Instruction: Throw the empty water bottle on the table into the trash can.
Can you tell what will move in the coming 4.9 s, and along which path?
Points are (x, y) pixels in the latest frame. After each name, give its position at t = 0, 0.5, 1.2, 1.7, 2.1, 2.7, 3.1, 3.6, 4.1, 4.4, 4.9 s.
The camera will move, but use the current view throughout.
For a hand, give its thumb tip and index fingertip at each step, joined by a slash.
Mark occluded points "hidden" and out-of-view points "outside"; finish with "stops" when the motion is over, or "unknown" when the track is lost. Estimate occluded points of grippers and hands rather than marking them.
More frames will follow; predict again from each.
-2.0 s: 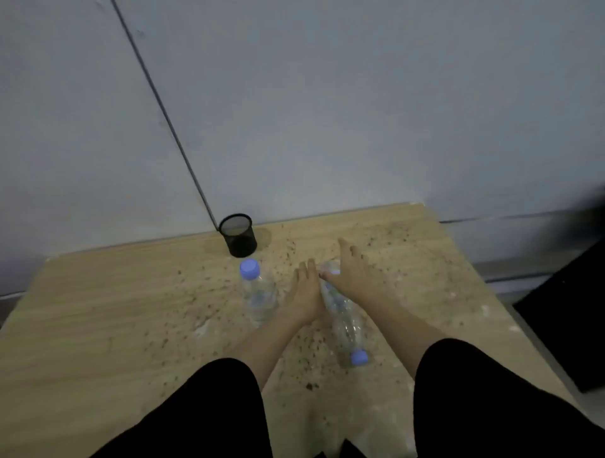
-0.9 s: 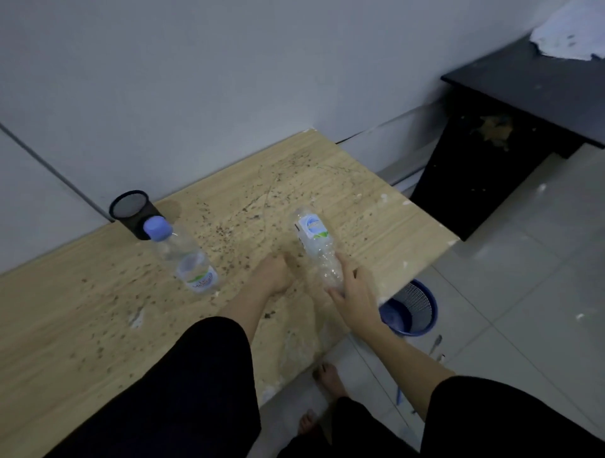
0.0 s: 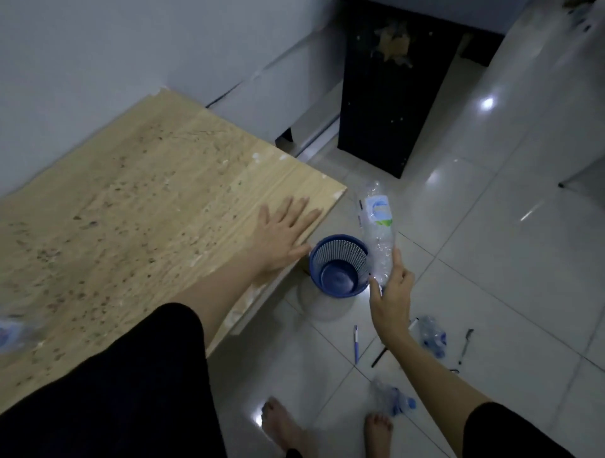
clear water bottle with purple cap: (378, 231) (351, 268) (340, 278) (335, 277) stops
clear water bottle with purple cap: (11, 334) (11, 334) (11, 334) (11, 334) (11, 334) (11, 334) (15, 290) (265, 185) (396, 253) (364, 275) (353, 279)
left hand: (312, 242)/(316, 208) (308, 265)/(338, 240) (308, 260)/(327, 244) (308, 247)/(325, 228) (180, 323)/(177, 286) (73, 389)/(33, 357) (58, 379)/(47, 359) (219, 250)/(223, 222) (334, 253)/(353, 226) (329, 246)/(343, 236) (328, 249)/(343, 235)
right hand: (373, 275)/(397, 247) (361, 284)/(362, 265) (347, 284)/(345, 279) (364, 273)/(357, 270) (261, 242)/(254, 230) outside outside (268, 145)/(278, 151) (429, 258)/(432, 258) (375, 276)/(379, 273) (355, 285)/(356, 276)

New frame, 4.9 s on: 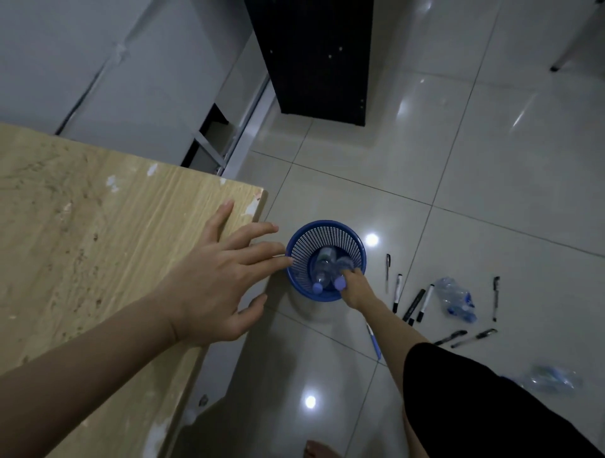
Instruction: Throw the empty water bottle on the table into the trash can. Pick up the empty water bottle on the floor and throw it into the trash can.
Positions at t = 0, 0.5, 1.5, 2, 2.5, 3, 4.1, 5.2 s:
clear water bottle with purple cap: (343, 271) (332, 280) (332, 280) hidden hidden hidden hidden hidden
crushed bottle with blue cap: (456, 298) (456, 298) (456, 298) (442, 293) (427, 295) (380, 296) (352, 289) hidden
crumpled clear bottle with blue cap: (419, 403) (419, 403) (419, 403) (439, 389) (404, 312) (324, 274) (336, 267) (346, 276)
left hand: (268, 299)/(288, 261) (258, 287)/(267, 256) (447, 409)/(463, 375) (438, 371)/(445, 359) (406, 304)/(400, 299) (321, 274)/(318, 265) (329, 276)/(327, 251) (476, 357)/(487, 338)
right hand: (345, 288)/(343, 274) (377, 311)/(375, 288) (457, 326)/(458, 306) (448, 313)/(444, 297) (423, 305)/(437, 291) (379, 302)/(386, 287) (372, 283)/(365, 276) (506, 365)/(498, 348)

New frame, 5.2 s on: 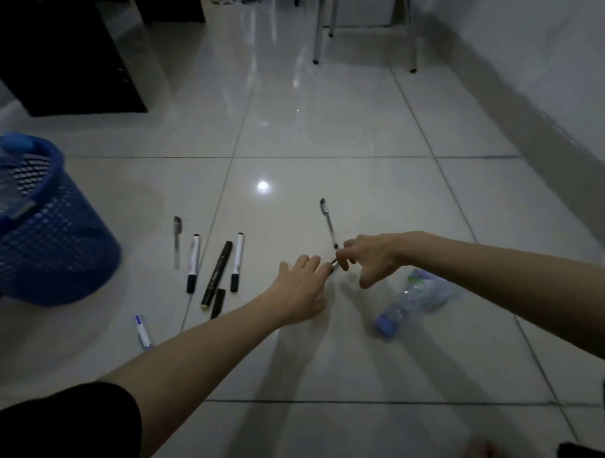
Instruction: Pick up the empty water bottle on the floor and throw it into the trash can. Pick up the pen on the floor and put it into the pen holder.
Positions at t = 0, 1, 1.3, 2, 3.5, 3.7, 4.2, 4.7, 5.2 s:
crushed bottle with purple cap and green label: (416, 300) (296, 263) (158, 222) outside (1, 195) stops
white marker with black cap: (237, 262) (237, 262) (237, 262) (237, 262) (237, 262) (239, 246) (256, 240) (279, 240) (258, 229)
thick black marker: (216, 274) (216, 274) (216, 274) (216, 274) hidden hidden hidden (278, 251) (259, 244)
pair of black gel pens: (299, 298) (299, 298) (299, 298) (299, 298) (299, 298) (304, 291) (301, 278) (288, 250) (322, 212)
left hand: (324, 299)/(329, 263) (185, 219)/(191, 173) (54, 240)/(22, 187) (11, 219)/outside (238, 269)/(233, 249) (235, 266)/(223, 248) (239, 257)/(243, 255) (280, 264)/(270, 264) (266, 247)/(258, 256)
right hand: (362, 283)/(346, 269) (237, 244)/(237, 227) (108, 189)/(117, 168) outside (301, 293)/(287, 280) (299, 288)/(290, 283) (286, 280)/(285, 275) (299, 247)/(300, 253) (306, 190)/(307, 202)

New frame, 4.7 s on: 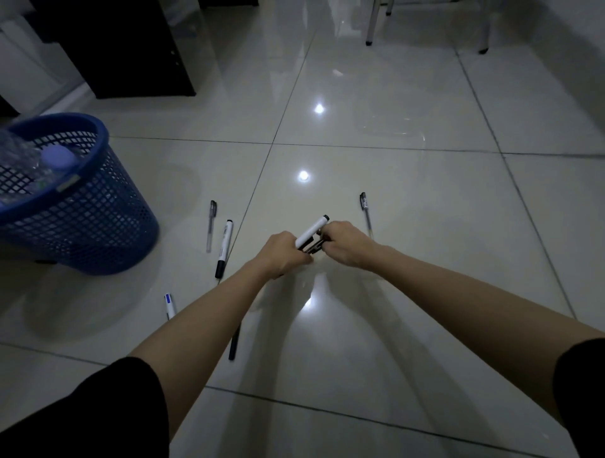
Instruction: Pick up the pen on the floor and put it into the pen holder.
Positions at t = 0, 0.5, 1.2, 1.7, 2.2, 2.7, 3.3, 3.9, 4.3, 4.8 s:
white marker with black cap: (310, 233) (290, 219) (246, 216) (178, 233) (171, 254) (167, 280) (173, 242) (179, 197) (180, 206) (202, 198)
thick black marker: (308, 245) (288, 236) (248, 230) (186, 245) (179, 265) (175, 288) (182, 252) (188, 207) (190, 216) (212, 209)
blue and white pen: (170, 306) (170, 306) (170, 306) (170, 306) (170, 306) (161, 348) (172, 318) (175, 258) (179, 258) (201, 254)
slim black pen: (234, 342) (234, 342) (234, 342) (234, 342) (234, 342) (234, 342) (267, 315) (233, 229) (240, 226) (248, 222)
white marker with black cap: (224, 249) (224, 249) (224, 249) (224, 249) (218, 233) (224, 251) (225, 306) (245, 237) (198, 216) (259, 223)
clear gel pen with black cap: (211, 225) (211, 225) (211, 225) (211, 225) (211, 225) (211, 225) (211, 225) (211, 225) (200, 212) (259, 218)
clear gel pen with black cap: (366, 213) (366, 213) (336, 212) (257, 248) (246, 255) (234, 264) (220, 307) (236, 230) (244, 226) (254, 220)
pair of black gel pens: (320, 245) (360, 207) (334, 214) (264, 245) (257, 252) (250, 258) (231, 305) (248, 230) (202, 219) (263, 221)
left hand: (309, 259)/(299, 258) (296, 239)/(287, 248) (255, 234)/(245, 237) (195, 251)/(188, 257) (176, 276)/(168, 276) (177, 300)/(165, 302) (181, 260)/(177, 264) (191, 205)/(187, 213) (189, 221)/(184, 220) (217, 218)/(211, 218)
right hand: (331, 243)/(332, 250) (344, 182)/(344, 195) (342, 221)/(351, 213) (252, 237)/(248, 239) (224, 256)/(228, 232) (234, 266)/(225, 272) (235, 312)/(239, 302) (225, 222)/(228, 220) (206, 226)/(206, 225) (242, 212)/(243, 212)

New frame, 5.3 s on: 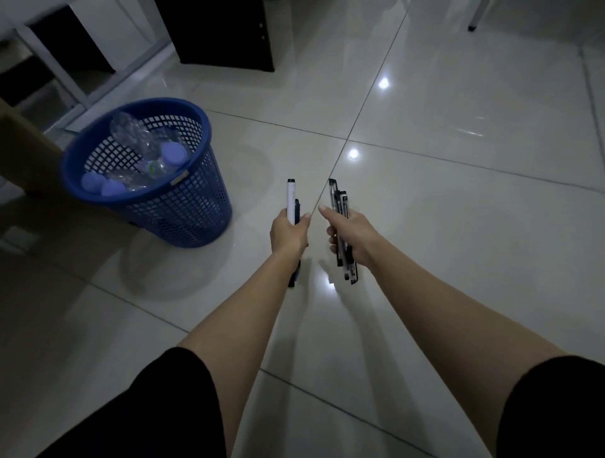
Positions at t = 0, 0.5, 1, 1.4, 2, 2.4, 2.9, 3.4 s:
white marker with black cap: (291, 203) (162, 85) hidden hidden hidden hidden hidden hidden
thick black marker: (297, 213) (181, 111) hidden hidden hidden hidden hidden hidden
blue and white pen: (248, 209) (156, 66) hidden hidden hidden hidden hidden hidden
slim black pen: (337, 231) (250, 80) hidden hidden hidden hidden hidden hidden
white marker with black cap: (344, 236) (269, 78) hidden hidden hidden hidden hidden hidden
clear gel pen with black cap: (342, 231) (263, 80) hidden hidden hidden hidden hidden hidden
clear gel pen with black cap: (346, 238) (279, 94) hidden hidden hidden hidden hidden hidden
pair of black gel pens: (343, 233) (268, 87) hidden hidden hidden hidden hidden hidden
left hand: (306, 213)/(300, 217) (203, 96)/(200, 113) unknown
right hand: (319, 209)/(326, 219) (188, 59)/(217, 64) unknown

